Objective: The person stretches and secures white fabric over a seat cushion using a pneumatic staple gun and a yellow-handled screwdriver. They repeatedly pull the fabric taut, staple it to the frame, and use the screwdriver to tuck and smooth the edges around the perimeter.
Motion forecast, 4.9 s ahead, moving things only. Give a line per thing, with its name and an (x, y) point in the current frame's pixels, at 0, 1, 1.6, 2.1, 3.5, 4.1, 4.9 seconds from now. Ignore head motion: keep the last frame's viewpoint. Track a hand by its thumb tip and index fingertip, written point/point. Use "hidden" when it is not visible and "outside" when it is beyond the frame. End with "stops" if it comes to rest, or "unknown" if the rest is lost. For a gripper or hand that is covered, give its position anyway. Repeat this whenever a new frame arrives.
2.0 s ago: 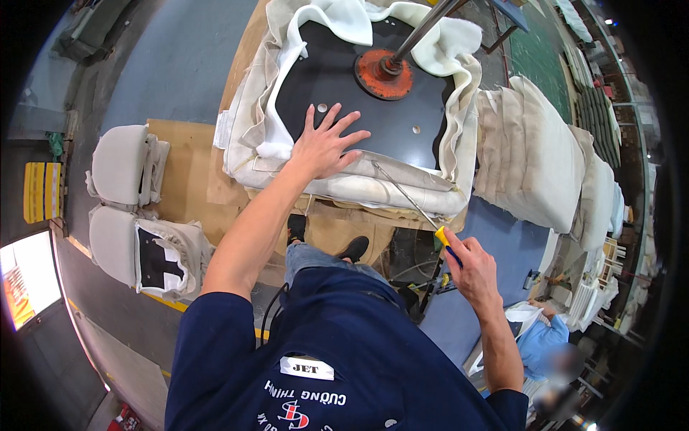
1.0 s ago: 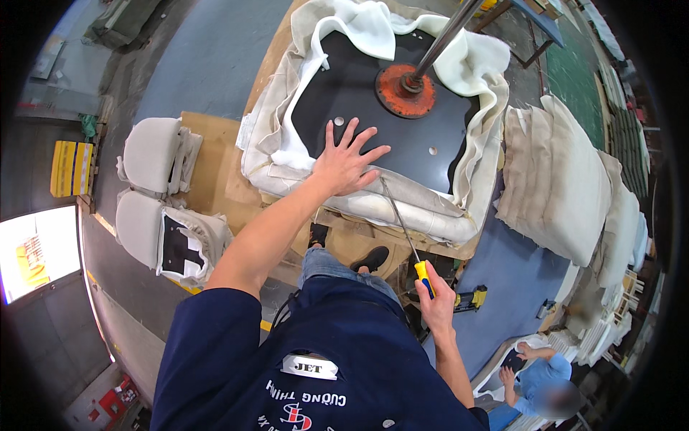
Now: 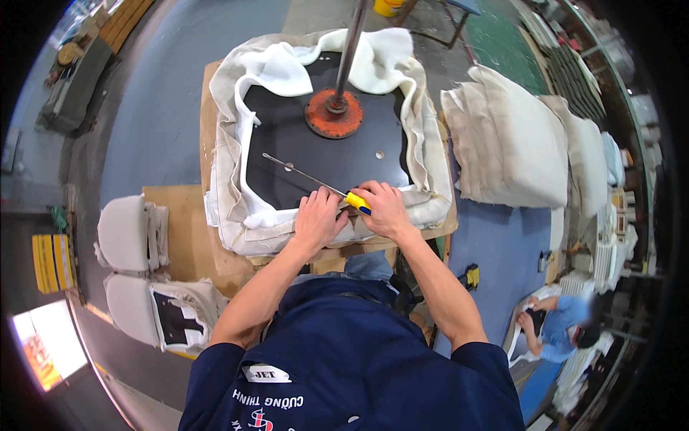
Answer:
yellow-handled screwdriver: (340, 194) (328, 202) (358, 214) (394, 179) (420, 253) (407, 215) (385, 241)
fabric-covered seat cushion with black base: (326, 140) (326, 142) (323, 139) (312, 149) (320, 142) (322, 132) (322, 132)
left hand: (344, 218)/(336, 200) (341, 221)/(338, 215) (347, 243)/(342, 219) (346, 239)/(345, 225) (335, 213)/(319, 194) (261, 191)/(239, 180) (254, 194)/(232, 185)
right hand: (362, 214)/(353, 194) (350, 217)/(347, 206) (369, 229)/(373, 218) (345, 197)/(346, 176) (435, 271)/(431, 250) (436, 229)/(419, 209) (399, 258)/(391, 242)

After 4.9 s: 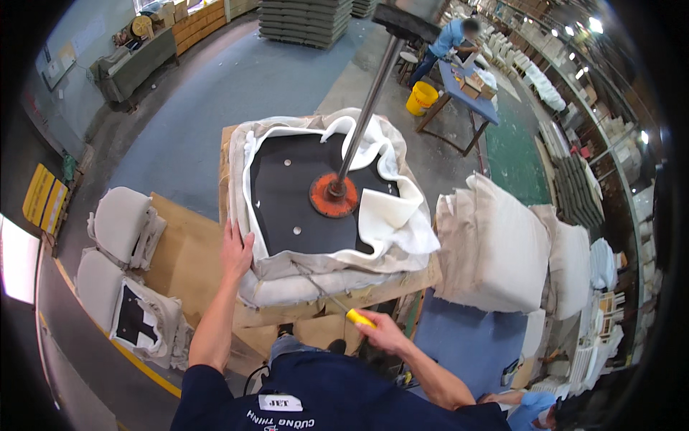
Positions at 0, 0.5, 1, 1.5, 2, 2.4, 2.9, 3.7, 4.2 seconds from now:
yellow-handled screwdriver: (346, 309) (349, 317) (341, 314) (341, 317) (342, 319) (342, 318) (369, 313) (394, 344) (363, 299)
left hand: (248, 234)/(232, 220) (287, 257)/(278, 228) (288, 256)/(283, 233) (289, 258)/(283, 237) (290, 260)/(284, 240) (289, 258)/(282, 238) (287, 263)/(284, 243) (294, 266)/(292, 262) (225, 303)/(226, 302)
right hand: (354, 326)/(351, 312) (362, 330)/(361, 313) (354, 325)/(354, 310) (355, 327)/(349, 317) (358, 322)/(348, 318) (358, 319)/(344, 323) (380, 316)/(363, 321) (393, 354)/(389, 347) (370, 299)/(378, 287)

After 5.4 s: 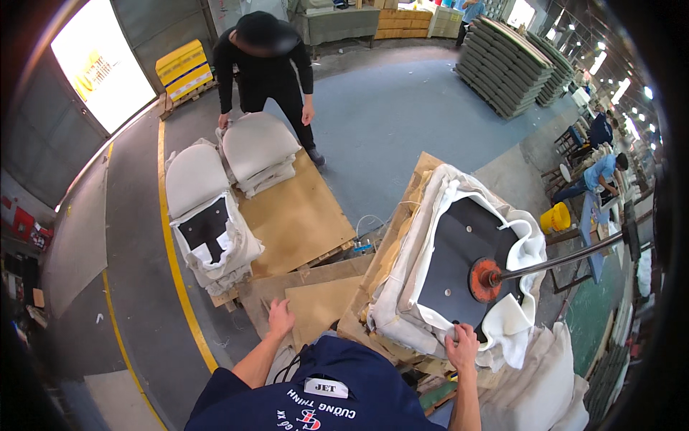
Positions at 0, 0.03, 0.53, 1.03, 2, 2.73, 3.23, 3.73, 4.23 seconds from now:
fabric-covered seat cushion with black base: (463, 269) (463, 269) (463, 269) (463, 269) (470, 269) (459, 274) (465, 283) stops
left hand: (290, 311)/(289, 301) (297, 308)/(296, 296) (432, 317)/(445, 305) (426, 317)/(427, 307) (419, 290)/(426, 280) (413, 322)/(426, 303) (397, 282)/(411, 272) (404, 284)/(409, 276) (396, 293)/(397, 282)
right hand: (447, 339)/(455, 327) (447, 339)/(455, 329) (445, 327)/(450, 326) (442, 328)/(445, 328) (452, 332)/(453, 328) (455, 325)/(462, 315) (426, 359)/(433, 351) (433, 353)/(440, 349) (439, 356)/(441, 356)

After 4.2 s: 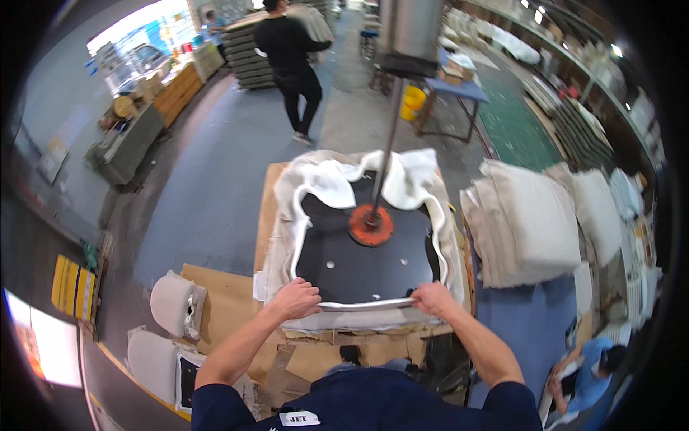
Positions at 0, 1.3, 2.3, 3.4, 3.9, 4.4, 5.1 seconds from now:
fabric-covered seat cushion with black base: (364, 242) (398, 249) (398, 249) (398, 249) (398, 249) (374, 250) (370, 250)
yellow and black pneumatic staple gun: hidden (485, 362) (460, 298) (452, 271) (448, 290) (455, 290) (427, 292)
left hand: (319, 311)/(311, 304) (394, 296)/(391, 295) (427, 298)/(421, 294) (423, 275)/(429, 267) (395, 316)/(385, 307) (410, 302)/(401, 299) (403, 299)/(395, 291)
right hand: (410, 307)/(412, 305) (478, 366)/(491, 368) (448, 319)/(458, 293) (443, 297)/(448, 273) (433, 310)/(436, 285) (446, 303)/(447, 281) (425, 307)/(419, 289)

